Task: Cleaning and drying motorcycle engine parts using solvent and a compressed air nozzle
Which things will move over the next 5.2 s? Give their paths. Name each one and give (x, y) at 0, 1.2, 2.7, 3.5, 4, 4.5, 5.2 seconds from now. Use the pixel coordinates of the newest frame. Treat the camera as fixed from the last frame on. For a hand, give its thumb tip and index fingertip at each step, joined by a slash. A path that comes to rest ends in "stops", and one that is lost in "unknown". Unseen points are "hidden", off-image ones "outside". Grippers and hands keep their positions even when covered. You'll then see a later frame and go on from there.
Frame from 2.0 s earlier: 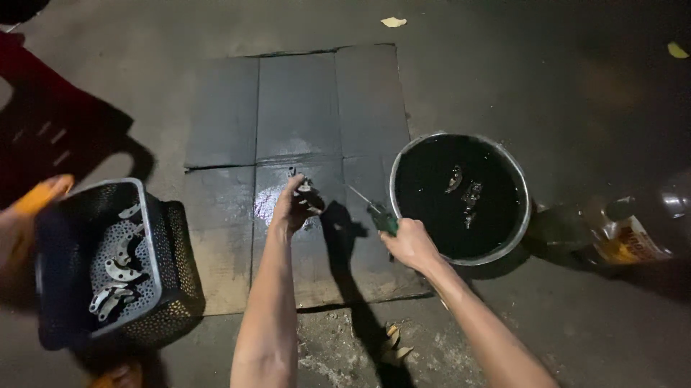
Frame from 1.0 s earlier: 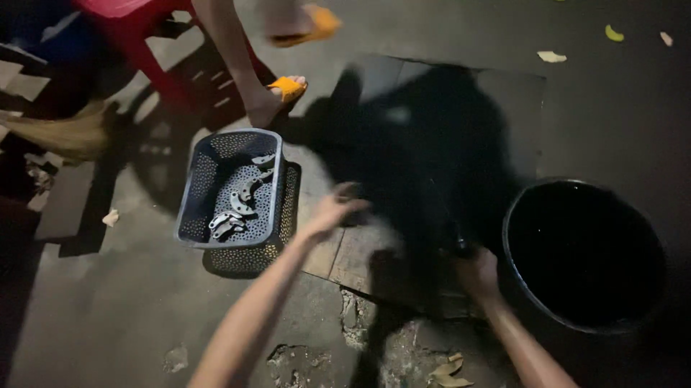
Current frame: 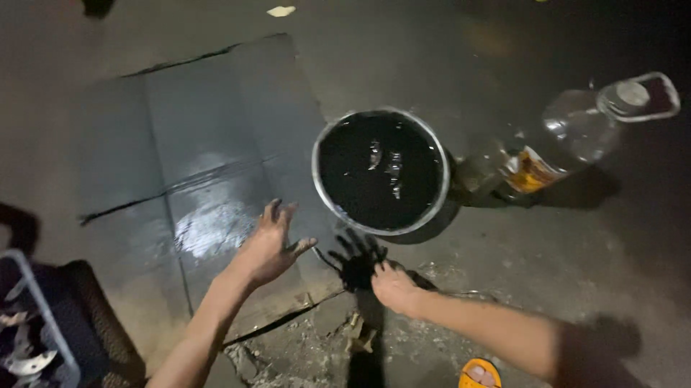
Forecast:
bunch of wet dark engine parts: (390, 167) (385, 184) (350, 178) (338, 182) (358, 165) (348, 175) (355, 168)
left hand: (309, 243)/(291, 207) (380, 173)/(382, 184) (360, 172)/(352, 173) (353, 173)/(334, 180) (367, 162)/(361, 167) (354, 164)/(346, 165) (373, 170)/(363, 169)
right hand: (383, 290)/(382, 283) (396, 195)/(399, 195) (365, 165)/(384, 157) (376, 162)/(380, 160) (370, 170)/(370, 163) (391, 176)/(383, 175) (389, 149)/(399, 152)

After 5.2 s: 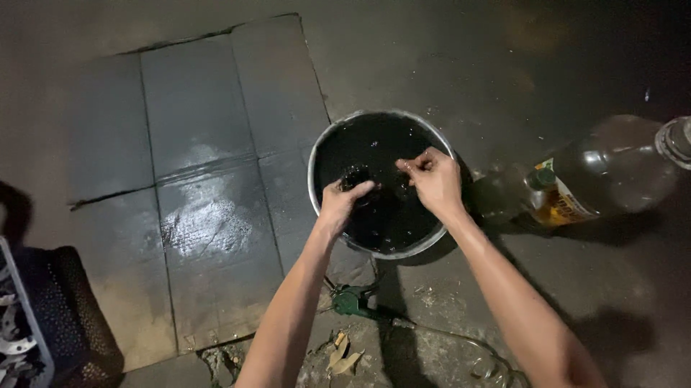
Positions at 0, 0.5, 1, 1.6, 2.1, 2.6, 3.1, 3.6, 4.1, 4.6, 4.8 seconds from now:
bunch of wet dark engine parts: (355, 181) (364, 189) (373, 194) (359, 186) (347, 185) (347, 189) (349, 189) (345, 185) (340, 187) stops
left hand: (376, 186)/(365, 182) (380, 191)/(370, 190) (386, 191)/(377, 192) (369, 183)/(361, 183) (351, 179)/(342, 174) (355, 184)/(345, 183) (361, 185)/(350, 182) (359, 185)/(350, 182) (348, 177)/(339, 174) stops
right hand: (396, 163)/(408, 167) (381, 177)/(381, 179) (389, 193)/(391, 177) (382, 191)/(382, 169) (391, 199)/(392, 183) (396, 188)/(401, 178) (409, 178)/(411, 164) (408, 180)/(410, 167) (374, 218)/(374, 201) (376, 213)/(381, 196) (380, 205)/(382, 195)

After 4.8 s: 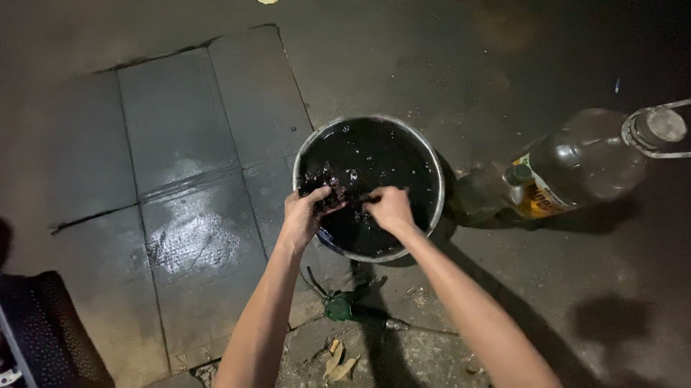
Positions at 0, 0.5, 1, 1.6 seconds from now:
bunch of wet dark engine parts: (324, 192) (327, 192) (329, 194) (343, 192)
left hand: (332, 187)/(322, 186) (337, 189)/(326, 186) (340, 190)/(329, 188) (351, 189)/(339, 185)
right hand: (367, 209)/(369, 200) (389, 186)/(398, 168) (386, 188)/(388, 189) (362, 187)/(367, 179)

